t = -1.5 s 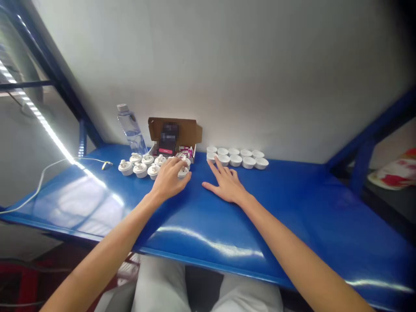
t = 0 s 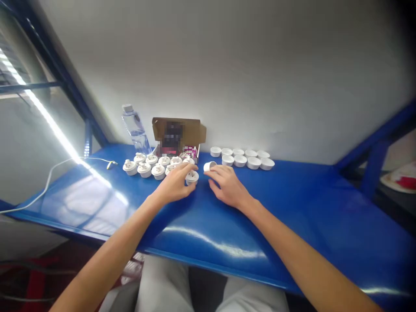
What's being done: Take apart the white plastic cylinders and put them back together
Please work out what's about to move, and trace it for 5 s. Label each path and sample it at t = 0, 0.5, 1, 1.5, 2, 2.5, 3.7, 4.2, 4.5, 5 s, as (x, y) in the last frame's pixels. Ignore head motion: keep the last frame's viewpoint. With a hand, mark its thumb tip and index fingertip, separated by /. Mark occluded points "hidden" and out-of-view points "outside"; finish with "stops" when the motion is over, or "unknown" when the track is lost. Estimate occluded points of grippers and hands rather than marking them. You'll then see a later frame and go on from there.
white plastic socket body: (192, 178) (193, 179) (196, 180) (199, 185) (199, 185) (194, 174) (196, 175) (198, 177) stops
white plastic cap: (210, 167) (199, 173) (205, 170) (204, 173) (208, 175) (213, 173) (208, 175) (210, 177) (208, 175) (209, 179)
left hand: (194, 182)/(200, 171) (199, 183)/(203, 173) (202, 186)/(204, 172) (205, 193)/(207, 170) (209, 194)/(202, 178) (200, 170)/(201, 170) (201, 177)/(204, 172) (203, 185)/(204, 171) (202, 178)/(202, 172) (204, 187)/(204, 173)
right hand: (211, 180)/(202, 175) (207, 189)/(195, 191) (209, 181)/(198, 174) (207, 182)/(201, 180) (207, 184)/(211, 163) (209, 180)/(212, 167) (209, 184)/(208, 167) (209, 180)/(210, 175) (207, 184)/(209, 170) (210, 179)/(210, 176)

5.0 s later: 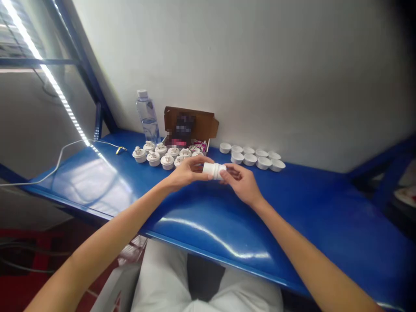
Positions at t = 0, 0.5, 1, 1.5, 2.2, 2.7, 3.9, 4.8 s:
white plastic socket body: (209, 171) (206, 170) (210, 172) (212, 169) (212, 171) (216, 172) (215, 145) (215, 145)
white plastic cap: (220, 172) (218, 171) (222, 173) (223, 172) (222, 172) (220, 166) (216, 140) (216, 140)
white plastic socket body: (198, 154) (198, 154) (198, 154) (198, 154) (198, 154) (198, 154) (196, 155) (217, 169)
white plastic cap: (225, 148) (225, 148) (225, 148) (225, 148) (225, 148) (225, 148) (218, 173) (237, 163)
left hand: (215, 180)/(214, 166) (211, 160)/(207, 172) (215, 172)/(211, 169) (215, 177)/(211, 156) (217, 173)/(211, 168) (213, 184)/(212, 182) (202, 170)/(203, 154) (219, 181)/(219, 164)
right hand: (221, 173)/(220, 170) (216, 180)/(219, 165) (221, 173)/(218, 170) (223, 168)/(220, 169) (222, 169)/(222, 168) (219, 169)/(219, 163) (225, 171)/(221, 164) (234, 168)/(237, 156)

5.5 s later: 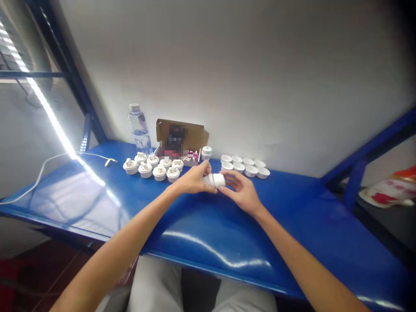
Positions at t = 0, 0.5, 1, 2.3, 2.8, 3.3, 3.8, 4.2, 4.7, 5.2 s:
white plastic socket body: (209, 180) (212, 176) (212, 177) (216, 179) (217, 174) (217, 178) (204, 164) (205, 161) stops
white plastic cap: (220, 180) (222, 179) (223, 179) (225, 182) (225, 179) (227, 177) (206, 158) stops
white plastic socket body: (173, 174) (173, 174) (173, 174) (173, 174) (173, 174) (173, 174) (175, 177) (175, 176) (201, 184) (204, 177)
white plastic cap: (227, 166) (227, 166) (227, 166) (227, 166) (227, 166) (227, 166) (226, 168) (225, 169) (214, 180) (220, 179)
left hand: (218, 194)/(210, 175) (221, 170)/(219, 177) (220, 171)/(220, 177) (220, 188)/(223, 174) (221, 190)/(220, 160) (216, 182)/(218, 169) (181, 159)/(181, 157) (179, 172)/(176, 170) (205, 183)/(207, 176) (205, 185)/(206, 172)
right hand: (219, 188)/(221, 175) (222, 187)/(224, 176) (223, 186)/(225, 177) (228, 175)/(223, 181) (228, 173)/(226, 179) (226, 178)/(232, 171) (208, 161)/(206, 158) (223, 173)/(223, 159) (219, 177)/(218, 174) (220, 186)/(216, 171)

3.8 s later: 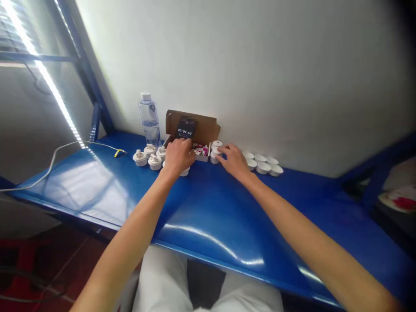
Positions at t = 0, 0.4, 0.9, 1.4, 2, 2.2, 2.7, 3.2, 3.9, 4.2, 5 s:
white plastic socket body: (184, 170) (185, 169) (213, 178) (216, 171) (222, 166) (221, 166) (223, 167) (225, 167) (231, 171) (226, 155) (229, 153)
white plastic cap: (238, 163) (236, 164) (225, 174) (231, 173) (233, 168) (232, 169) (232, 170) (233, 169) (235, 165) (228, 149) (231, 146)
white plastic socket body: (188, 157) (188, 157) (188, 157) (188, 157) (188, 157) (188, 157) (188, 157) (188, 157) (188, 159) (188, 160) (213, 175)
white plastic cap: (238, 154) (238, 154) (238, 154) (238, 154) (238, 154) (238, 154) (238, 154) (238, 154) (238, 154) (235, 160) (229, 178)
left hand: (191, 151)/(190, 150) (188, 165)/(185, 162) (216, 176)/(217, 170) (215, 179)/(216, 166) (227, 163)/(221, 166) (226, 160)/(221, 168) (228, 171)/(222, 165) (230, 170)/(224, 164) (212, 161)/(210, 159) (185, 151)/(186, 149) (216, 172)/(213, 170)
right hand: (217, 155)/(216, 152) (233, 167)/(234, 153) (230, 172)/(228, 168) (230, 181)/(226, 165) (229, 175)/(233, 163) (229, 175)/(232, 164) (232, 167)/(230, 166) (232, 166)/(231, 166) (231, 164)/(234, 159) (227, 152)/(229, 148) (235, 179)/(230, 172)

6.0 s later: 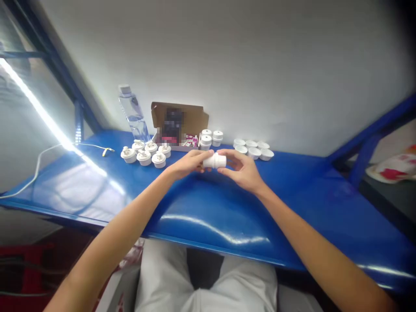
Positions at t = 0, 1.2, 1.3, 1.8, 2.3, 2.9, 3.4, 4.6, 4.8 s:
white plastic socket body: (209, 161) (208, 160) (210, 158) (210, 160) (210, 160) (212, 158) (215, 160) (216, 148) (216, 148)
white plastic cap: (220, 161) (219, 161) (222, 159) (221, 161) (222, 162) (224, 160) (224, 163) (218, 141) (218, 141)
white plastic socket body: (159, 159) (159, 159) (159, 159) (159, 159) (159, 159) (159, 159) (159, 159) (161, 161) (180, 164)
white plastic cap: (241, 150) (241, 150) (241, 150) (241, 150) (241, 150) (241, 150) (241, 150) (238, 152) (233, 160)
left hand: (216, 152)/(214, 163) (216, 148)/(212, 165) (219, 156)/(215, 162) (218, 153)/(215, 162) (218, 151)/(216, 161) (220, 157)/(218, 159) (222, 163)/(218, 151) (166, 164)/(164, 155) (182, 169)/(184, 160)
right hand: (218, 170)/(219, 155) (217, 169)/(216, 158) (218, 164)/(218, 157) (215, 168)/(219, 155) (216, 170)/(218, 155) (217, 164)/(220, 160) (227, 154)/(224, 167) (230, 154)/(231, 143) (228, 163)/(227, 152)

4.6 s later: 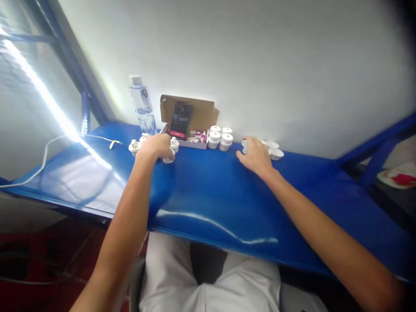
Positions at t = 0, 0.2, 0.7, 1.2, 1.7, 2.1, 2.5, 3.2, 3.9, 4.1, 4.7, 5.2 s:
white plastic socket body: (168, 156) (188, 159) (218, 163) (226, 164) (225, 158) (224, 159) (227, 162) (227, 160) (230, 159) (232, 160) (235, 143) (235, 143)
white plastic cap: (246, 150) (242, 158) (234, 168) (236, 159) (236, 159) (236, 160) (237, 165) (237, 163) (239, 161) (242, 158) (238, 136) (238, 136)
white plastic socket body: (174, 146) (174, 146) (174, 146) (174, 146) (174, 146) (174, 146) (174, 146) (174, 146) (174, 146) (174, 146) (182, 148) (206, 158)
white plastic cap: (250, 141) (250, 141) (250, 141) (250, 141) (250, 141) (250, 141) (250, 141) (250, 141) (250, 141) (250, 141) (246, 140) (234, 167)
left hand: (174, 160)/(171, 150) (189, 165)/(192, 155) (219, 172)/(221, 160) (229, 168)/(225, 160) (228, 153)/(225, 160) (229, 153)/(226, 160) (233, 172)/(229, 157) (236, 168)/(232, 156) (231, 162)/(228, 156) (226, 171)/(229, 159) (184, 147)/(187, 141) (209, 166)/(213, 155)
right hand: (238, 152)/(239, 140) (236, 161)/(235, 149) (234, 164)/(230, 156) (234, 163)/(233, 152) (234, 165)/(235, 153) (234, 167)/(234, 154) (236, 154)/(231, 161) (237, 152)/(231, 159) (239, 151)/(237, 158) (242, 150)/(242, 154) (243, 145)/(243, 135) (240, 163)/(235, 160)

